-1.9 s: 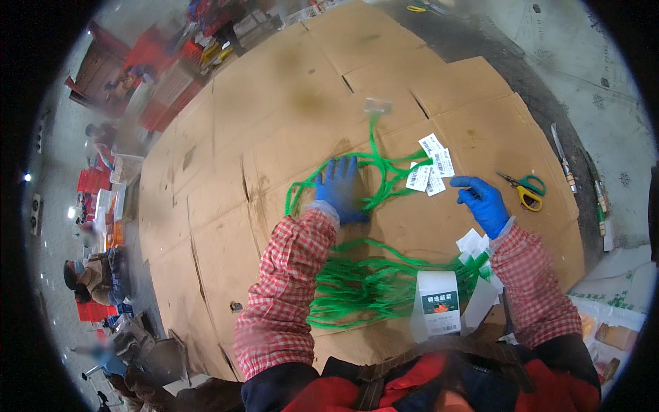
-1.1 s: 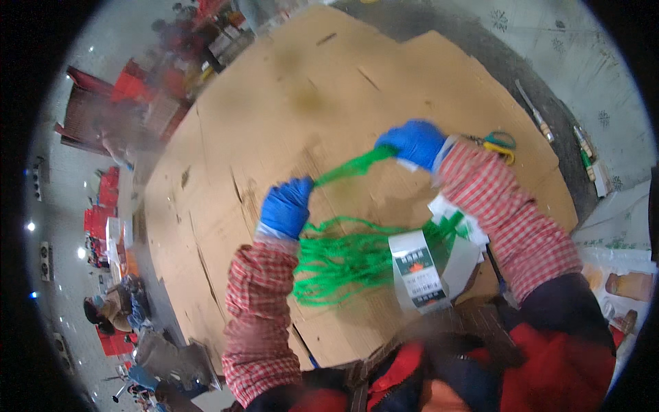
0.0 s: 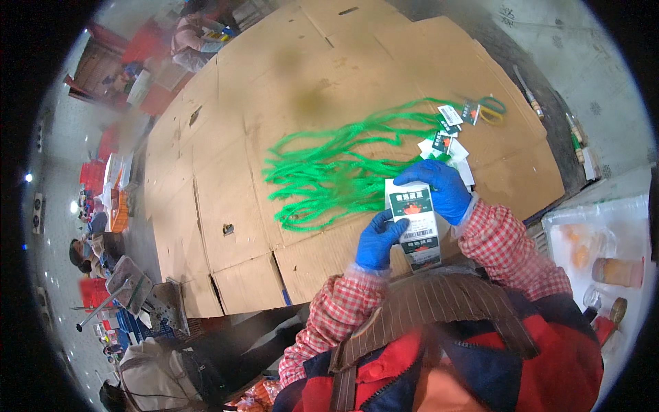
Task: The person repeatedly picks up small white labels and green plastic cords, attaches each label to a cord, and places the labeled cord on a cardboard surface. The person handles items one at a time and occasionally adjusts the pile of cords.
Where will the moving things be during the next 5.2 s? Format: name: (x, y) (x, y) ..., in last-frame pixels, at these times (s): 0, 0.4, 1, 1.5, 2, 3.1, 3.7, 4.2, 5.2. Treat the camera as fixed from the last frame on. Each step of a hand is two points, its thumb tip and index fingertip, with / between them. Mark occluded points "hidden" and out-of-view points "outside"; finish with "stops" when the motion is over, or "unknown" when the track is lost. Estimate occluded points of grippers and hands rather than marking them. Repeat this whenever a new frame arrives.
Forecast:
large bunch of green mesh cords with blank white tags: (352, 183) (352, 183) (352, 183) (362, 192) (352, 213) (338, 214) stops
long strip of printed sticker labels: (415, 219) (407, 248) (548, 242) (543, 240) (532, 190) (454, 227) (446, 232) (465, 214) (416, 255)
single green mesh cord with white tag: hidden hidden hidden hidden hidden hidden (386, 230) (359, 237) (376, 232)
left hand: (404, 221)/(401, 211) (400, 249)/(396, 243) (400, 223)/(399, 210) (419, 213)/(415, 179) (404, 244)/(410, 207) (378, 235)/(376, 225) (388, 232)/(394, 228) (375, 245)/(379, 239) (393, 255)/(389, 234)
right hand: (410, 195)/(403, 183) (423, 248)/(422, 237) (569, 229)/(563, 219) (544, 252)/(545, 225) (540, 185)/(534, 175) (453, 224)/(448, 218) (443, 227)/(439, 222) (467, 207)/(455, 189) (417, 242)/(412, 231)

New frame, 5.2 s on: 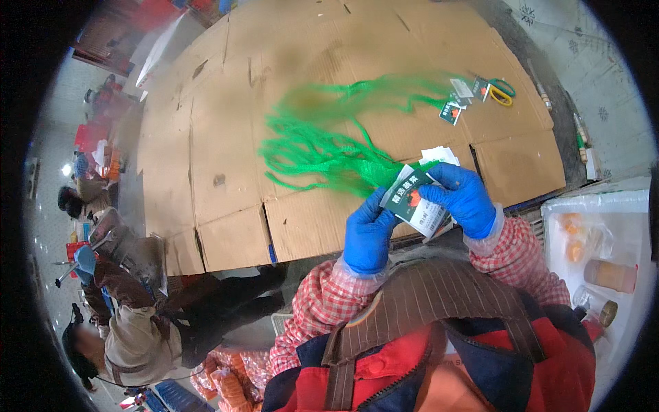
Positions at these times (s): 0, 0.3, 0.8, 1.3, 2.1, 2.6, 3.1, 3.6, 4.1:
long strip of printed sticker labels: (420, 208) (417, 211) (416, 211) (415, 219) (406, 180) (403, 160) stops
single green mesh cord with white tag: (379, 180) (376, 180) (375, 177) (374, 176) (327, 166) (368, 208) (378, 218) (383, 217) (387, 206)
green and white barcode sticker label: (414, 201) (410, 204) (409, 203) (396, 198) (351, 191) (378, 159) (385, 185) (388, 191) (390, 181)
left hand: (395, 206)/(392, 184) (395, 211)/(391, 186) (396, 214)/(391, 189) (396, 198)/(392, 180) (331, 176)/(335, 165) (347, 185)/(347, 176) (359, 190)/(370, 184) (362, 181)/(374, 183) (368, 185)/(362, 170)
right hand: (422, 192)/(417, 183) (418, 193)/(418, 190) (415, 191)/(411, 181) (404, 189)/(404, 183) (417, 160)/(418, 122) (398, 175)/(388, 154) (406, 184)/(387, 175) (419, 185)/(391, 181) (398, 175)/(395, 174)

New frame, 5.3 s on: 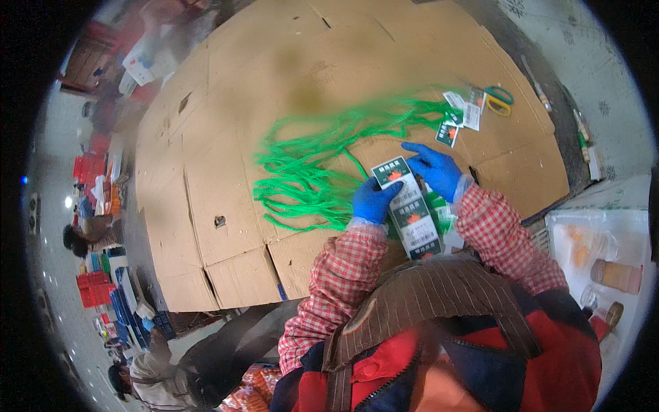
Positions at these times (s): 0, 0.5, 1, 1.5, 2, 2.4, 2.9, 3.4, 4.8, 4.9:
large bunch of green mesh cords with blank white tags: (335, 198) (335, 198) (335, 198) (335, 198) (335, 198) (335, 198) (356, 218) (347, 210) stops
long strip of printed sticker labels: (408, 206) (419, 239) (412, 248) (448, 225) (542, 180) (571, 259) (508, 197) (488, 199) (482, 137) (479, 143)
left hand: (400, 183)/(395, 178) (407, 239)/(405, 225) (401, 250)/(398, 243) (409, 253)/(407, 247) (224, 237)/(211, 241) (306, 256)/(295, 242) (395, 242)/(381, 202) (251, 321)/(237, 335) (249, 321)/(249, 316) (246, 331)/(247, 324)
right hand: (413, 163)/(406, 146) (432, 222)/(424, 217) (433, 248)/(425, 236) (455, 233)/(450, 224) (545, 186)/(541, 172) (636, 218)/(631, 239) (520, 196)/(518, 192) (490, 166)/(498, 178) (472, 67)/(479, 54) (452, 72)/(453, 50)

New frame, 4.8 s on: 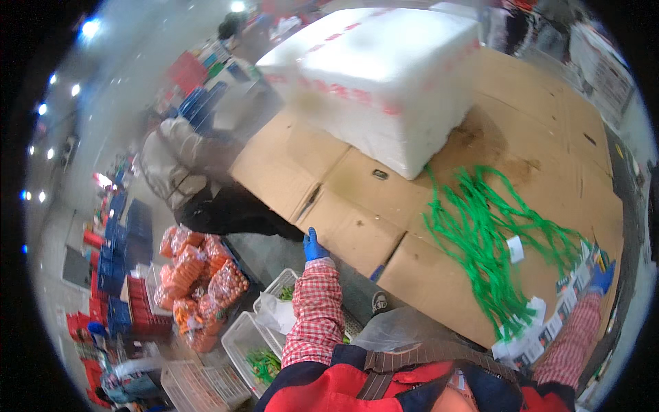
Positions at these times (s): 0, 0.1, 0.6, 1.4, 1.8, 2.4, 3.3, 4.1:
long strip of printed sticker labels: (561, 307) (566, 306) hidden hidden hidden hidden hidden (441, 358)
left hand: (309, 229)/(310, 225) (294, 230)/(298, 227) (278, 202)/(281, 201) (288, 177)/(276, 179) (360, 213)/(365, 198) (472, 287)/(482, 274) (472, 287)/(478, 274) (477, 279)/(485, 266)
right hand: (602, 261)/(611, 259) (597, 250)/(608, 241) (355, 267)/(344, 253) (350, 253)/(341, 225) (350, 235)/(351, 220) (567, 345)/(570, 337) (584, 347)/(588, 340) (393, 375)/(397, 372)

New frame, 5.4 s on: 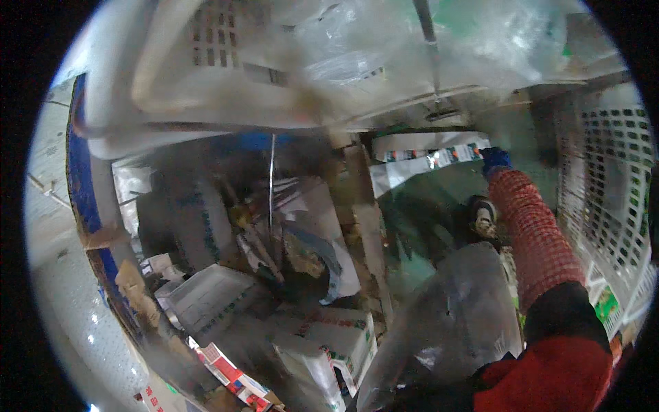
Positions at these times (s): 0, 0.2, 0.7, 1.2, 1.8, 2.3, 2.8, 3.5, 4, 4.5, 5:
long strip of printed sticker labels: (438, 157) (433, 157) (430, 219) hidden hidden hidden (43, 233) hidden hidden hidden hidden
left hand: (214, 405)/(185, 392) (216, 394)/(184, 382) outside/(196, 396) (236, 400)/(197, 381) (230, 408)/(197, 381) (233, 408)/(195, 383) (239, 403)/(198, 384) outside/(198, 401) outside unknown
right hand: (484, 166)/(482, 149) (476, 143)/(476, 132) (469, 241)/(463, 231) unknown

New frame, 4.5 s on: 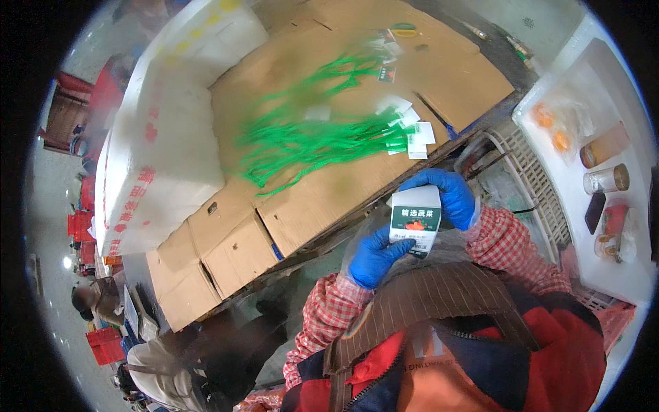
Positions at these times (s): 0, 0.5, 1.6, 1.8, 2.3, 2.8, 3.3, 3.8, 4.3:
long strip of printed sticker labels: (415, 220) (387, 223) (506, 54) (442, 34) (376, 103) (392, 117) (392, 124) (386, 111) (379, 109)
single green mesh cord with white tag: (295, 117) (295, 117) (301, 126) (297, 108) (296, 103) (306, 94) (330, 121) (338, 89) (325, 81)
left hand: (410, 245)/(412, 232) (384, 226)/(383, 216) (313, 133)/(306, 134) (308, 133)/(303, 122) (332, 111)/(327, 100) (333, 118)/(322, 104) (356, 140)/(363, 138) (364, 118)/(357, 110) (356, 110)/(347, 98)
right hand: (417, 193)/(406, 188) (413, 222)/(403, 211) (531, 1)/(533, 7) (440, 12)/(434, 16) (373, 95)/(365, 98) (384, 112)/(369, 119) (386, 120)/(376, 115) (375, 94)/(372, 98) (369, 93)/(374, 99)

